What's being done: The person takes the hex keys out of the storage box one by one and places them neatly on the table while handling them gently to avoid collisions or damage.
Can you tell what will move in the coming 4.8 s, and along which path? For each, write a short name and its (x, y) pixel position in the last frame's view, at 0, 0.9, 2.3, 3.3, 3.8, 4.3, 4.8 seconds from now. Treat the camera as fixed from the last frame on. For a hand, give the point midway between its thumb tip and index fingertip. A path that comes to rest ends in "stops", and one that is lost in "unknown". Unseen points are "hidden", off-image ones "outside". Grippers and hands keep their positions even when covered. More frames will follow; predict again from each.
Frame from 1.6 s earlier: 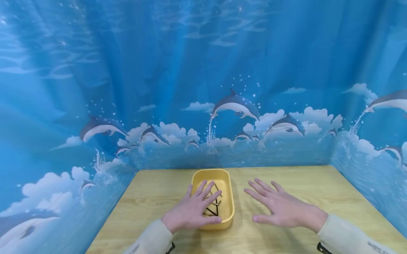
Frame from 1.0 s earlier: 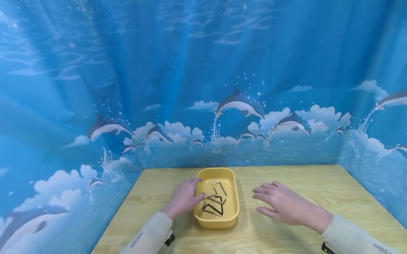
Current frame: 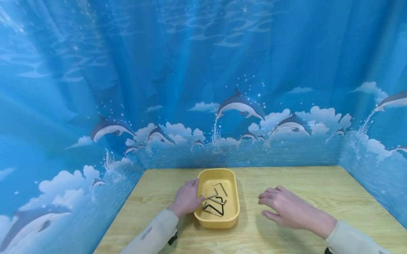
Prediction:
silver hex key: (223, 188) (223, 188) (223, 188) (224, 189) (221, 188) (218, 187) (216, 182)
right hand: (259, 209) (253, 204) (222, 184) stops

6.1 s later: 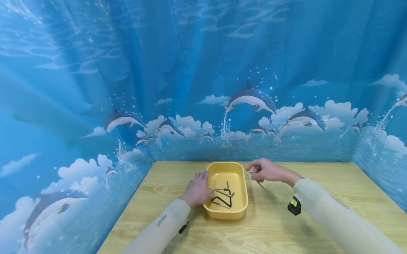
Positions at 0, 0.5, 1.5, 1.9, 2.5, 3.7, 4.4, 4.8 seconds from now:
silver hex key: (258, 181) (263, 182) (262, 193) (261, 192) (257, 191) (254, 189) stops
right hand: (249, 175) (256, 182) (256, 188) (262, 191) (258, 192) (254, 189) (242, 177) (229, 176)

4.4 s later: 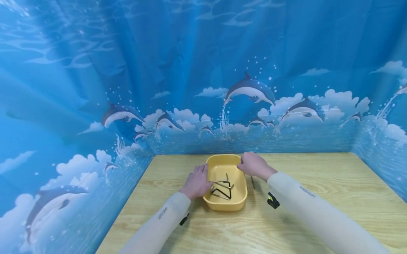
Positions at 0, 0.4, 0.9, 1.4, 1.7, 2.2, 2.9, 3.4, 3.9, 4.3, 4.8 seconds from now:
silver hex key: (221, 181) (221, 181) (221, 181) (221, 181) (221, 181) (219, 182) (219, 179) (218, 175) (221, 170) (229, 168) (247, 173)
right hand: (242, 169) (228, 169) (224, 173) (225, 177) (223, 178) (223, 179) (223, 177) (222, 173) (225, 168) (232, 165) (252, 172)

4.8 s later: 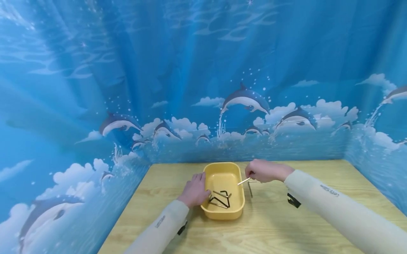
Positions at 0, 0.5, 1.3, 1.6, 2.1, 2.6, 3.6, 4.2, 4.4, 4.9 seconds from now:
silver hex key: (244, 181) (259, 189) (264, 193) (264, 193) (267, 195) (266, 196) (260, 187) stops
right hand: (249, 179) (264, 186) (267, 191) (265, 189) (263, 188) (269, 194) (264, 190) stops

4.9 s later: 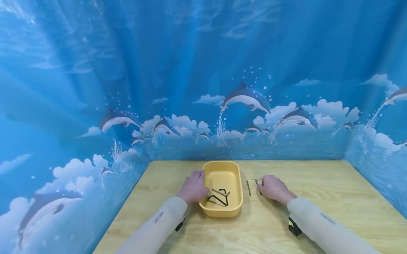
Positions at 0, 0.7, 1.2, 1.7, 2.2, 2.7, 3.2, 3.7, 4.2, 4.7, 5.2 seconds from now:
silver hex key: (220, 193) (220, 193) (220, 193) (220, 193) (220, 193) (220, 193) (218, 192) (219, 190) (219, 185) (218, 180) (227, 175)
right hand: (261, 189) (262, 190) (258, 188) (231, 184) (223, 190) (222, 194) (223, 195) (225, 189) (226, 185) (225, 179) (234, 176)

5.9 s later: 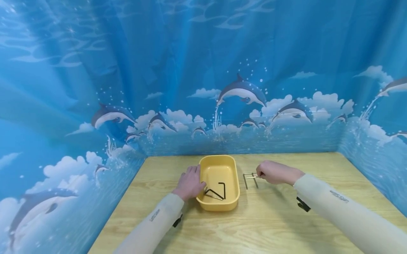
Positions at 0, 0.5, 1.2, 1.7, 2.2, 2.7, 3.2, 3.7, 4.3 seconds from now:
silver hex key: (252, 177) (267, 186) (270, 188) (272, 188) (271, 190) (271, 182) (264, 178) (263, 177) (262, 172)
right hand: (262, 177) (272, 186) (274, 186) (274, 184) (273, 190) (273, 189) (269, 183) (265, 182) (258, 186)

